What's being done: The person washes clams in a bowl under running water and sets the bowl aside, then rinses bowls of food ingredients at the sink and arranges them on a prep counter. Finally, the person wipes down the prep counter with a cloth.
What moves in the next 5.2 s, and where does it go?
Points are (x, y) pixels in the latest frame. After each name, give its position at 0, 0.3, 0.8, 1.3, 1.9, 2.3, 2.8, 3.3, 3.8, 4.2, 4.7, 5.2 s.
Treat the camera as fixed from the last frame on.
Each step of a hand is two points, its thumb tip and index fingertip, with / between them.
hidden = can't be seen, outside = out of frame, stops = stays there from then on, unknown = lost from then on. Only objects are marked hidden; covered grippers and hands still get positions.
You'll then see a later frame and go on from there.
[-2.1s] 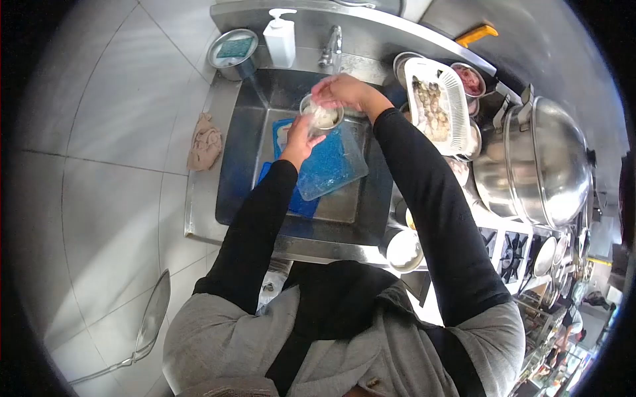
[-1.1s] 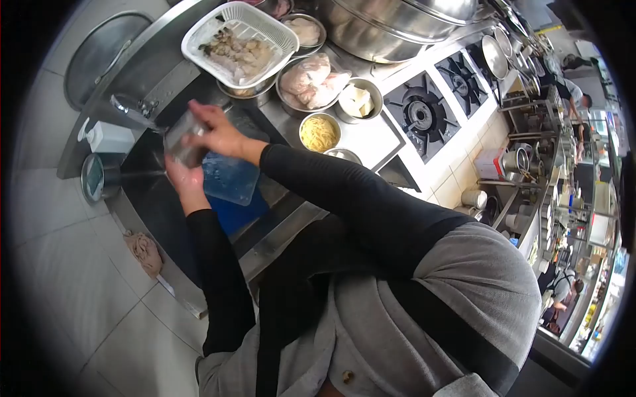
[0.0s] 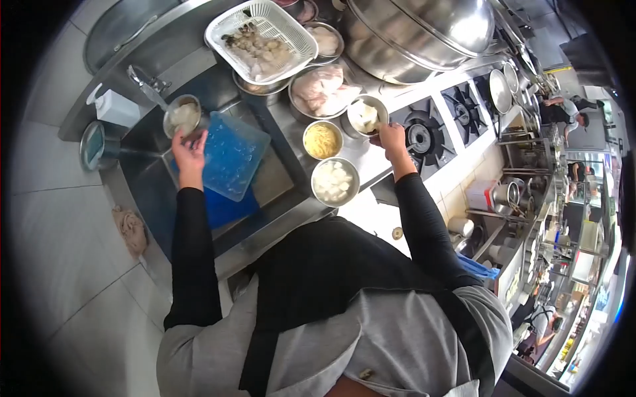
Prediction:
steel bowl of round white scallops: (183, 117) (174, 118) (171, 175) (177, 215) (173, 172) (234, 167) (267, 152) (300, 145) (310, 146) stops
steel bowl of large pale slices: (365, 116) (387, 100) (170, 103) (179, 112) (246, 83) (390, 138) stops
small steel cup of yellow shreds: (322, 140) (322, 140) (322, 140) (322, 140) (322, 140) (322, 140) (316, 138) (374, 110) (201, 108) (175, 117) (177, 111) (229, 81)
left hand: (181, 130)/(189, 130) (169, 131)/(170, 129) (168, 193)/(167, 188) (176, 232)/(175, 229) (165, 191)/(168, 187) (229, 187)/(230, 183) (261, 171)/(258, 167) (289, 157)/(283, 151) (182, 121)/(192, 116) (163, 130)/(168, 129) (151, 126)/(166, 123) (167, 125)/(165, 122)
right hand: (379, 124)/(377, 127) (412, 101)/(416, 106) (182, 94)/(186, 96) (187, 94)/(195, 103) (272, 66)/(281, 64) (410, 132)/(413, 131) (338, 134)/(343, 128) (398, 106)/(399, 110) (211, 98)/(223, 95) (180, 108)/(189, 112) (185, 100)/(189, 106) (248, 63)/(259, 57)

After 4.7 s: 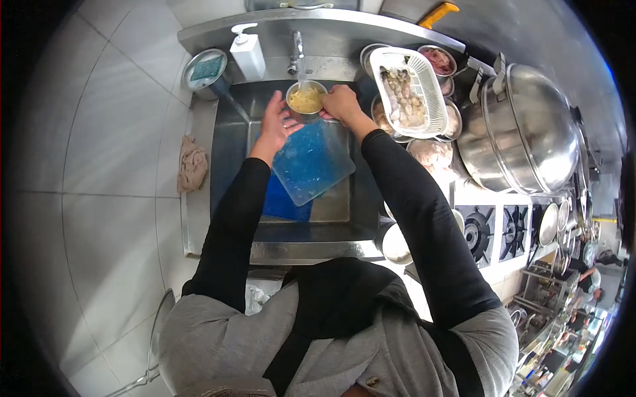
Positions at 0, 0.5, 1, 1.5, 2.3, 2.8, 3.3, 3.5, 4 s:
steel bowl of round white scallops: (391, 206) (391, 206) (391, 206) (398, 197) hidden hidden (526, 259) (535, 273) (524, 337)
steel bowl of large pale slices: (457, 221) (457, 221) (457, 221) (457, 221) hidden hidden (511, 320) (499, 352) (477, 393)
small steel cup of yellow shreds: (306, 99) (379, 113) (491, 263) (465, 286) hidden hidden (494, 327) (487, 352) (472, 388)
steel bowl of white cubes: (397, 244) (397, 244) (397, 244) (398, 242) hidden hidden (505, 291) (515, 297) (518, 336)
left hand: (280, 95)/(290, 102) (287, 104)/(285, 99) (400, 233)/(402, 218) (401, 227)/(400, 218) unknown
right hand: (324, 97)/(323, 104) (408, 112)/(416, 113) (504, 267)/(508, 264) (479, 287)/(485, 280) unknown

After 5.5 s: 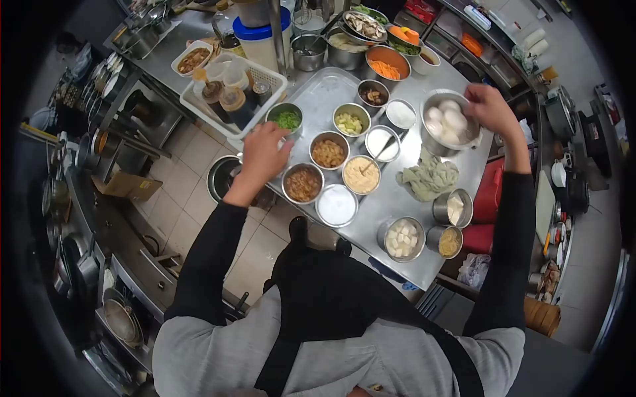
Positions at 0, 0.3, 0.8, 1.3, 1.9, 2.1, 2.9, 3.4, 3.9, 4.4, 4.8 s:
steel bowl of round white scallops: (449, 122) (344, 71) (336, 71) stops
steel bowl of large pale slices: (453, 208) (453, 208) (453, 208) (453, 208) (453, 208) (453, 208) (453, 208) (453, 208) (451, 207) (466, 133) (422, 79)
steel bowl of white cubes: (402, 239) (402, 239) (402, 239) (401, 243) (323, 94) (316, 88) (310, 99) (303, 96) (294, 88) (304, 63) (375, 66)
left hand: (292, 144)/(288, 135) (295, 137)/(291, 135) (346, 174)/(352, 160) (394, 232)/(395, 226) (309, 88)/(303, 81) (305, 80)/(300, 74) (285, 106)/(298, 86) (290, 95)/(278, 92) (286, 80)/(276, 84) (295, 48)/(287, 54) (375, 50)/(369, 55)
right hand: (466, 111)/(467, 104) (367, 69)/(369, 66) (423, 91)/(426, 90) (466, 242)/(464, 252) (465, 241)/(462, 244) (467, 246)/(463, 249) (461, 277)/(459, 278) (474, 258)/(473, 259) (470, 214)/(472, 218) (484, 140)/(480, 144) (436, 85)/(433, 89)

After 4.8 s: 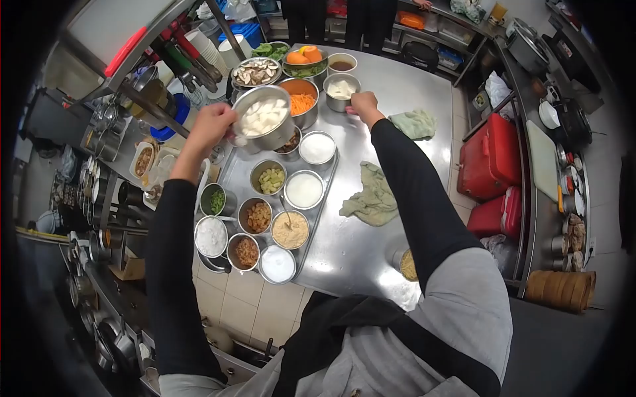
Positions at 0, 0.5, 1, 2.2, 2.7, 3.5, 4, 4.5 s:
small steel cup of yellow shreds: (407, 264) (407, 264) (407, 264) (218, 159) (229, 165) stops
steel bowl of white cubes: (263, 117) (347, 106) (334, 116) stops
large light green cloth: (371, 198) (371, 198) (371, 198) (371, 198) (371, 187) (371, 205) (420, 214) (364, 252)
small pale green cloth: (413, 124) (413, 124) (413, 124) (413, 124) (413, 124) (413, 124) (413, 124) (418, 69)
left hand: (236, 114)/(232, 122) (323, 89)/(313, 93) (315, 266)/(322, 259) (204, 166)/(206, 152) (210, 160)/(206, 151) (343, 332)/(340, 328) (448, 175)/(445, 164) (374, 262)/(363, 262)
right hand: (351, 94)/(352, 98) (365, 103)/(365, 105) (419, 164)/(422, 164) (420, 277)/(419, 278) (365, 184)/(386, 164) (379, 234)/(375, 219) (414, 228)/(406, 229) (418, 78)/(415, 67)

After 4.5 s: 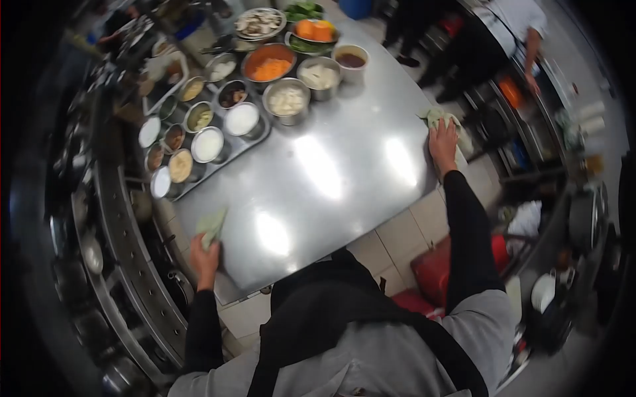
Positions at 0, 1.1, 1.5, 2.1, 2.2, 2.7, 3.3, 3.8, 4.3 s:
large light green cloth: (210, 227) (275, 214) (275, 214) (330, 141) (314, 158) (239, 209) hidden hidden hidden
small pale green cloth: (440, 122) hidden hidden (250, 212) (248, 239) hidden hidden hidden hidden
left hand: (214, 242)/(208, 234) (230, 155)/(237, 155) (229, 146)/(237, 155) (252, 227)/(241, 218) (246, 235)/(235, 231) (248, 297)/(243, 295) (290, 370)/(285, 370) (398, 303)/(400, 298) (383, 332)/(382, 330)
right hand: (429, 130)/(436, 117) (284, 120)/(297, 116) (269, 186)/(275, 178) (324, 167)/(316, 151) (307, 185)/(294, 169) (242, 231)/(215, 225) (251, 341)/(241, 343) (260, 340)/(259, 342) (277, 337)/(275, 336)

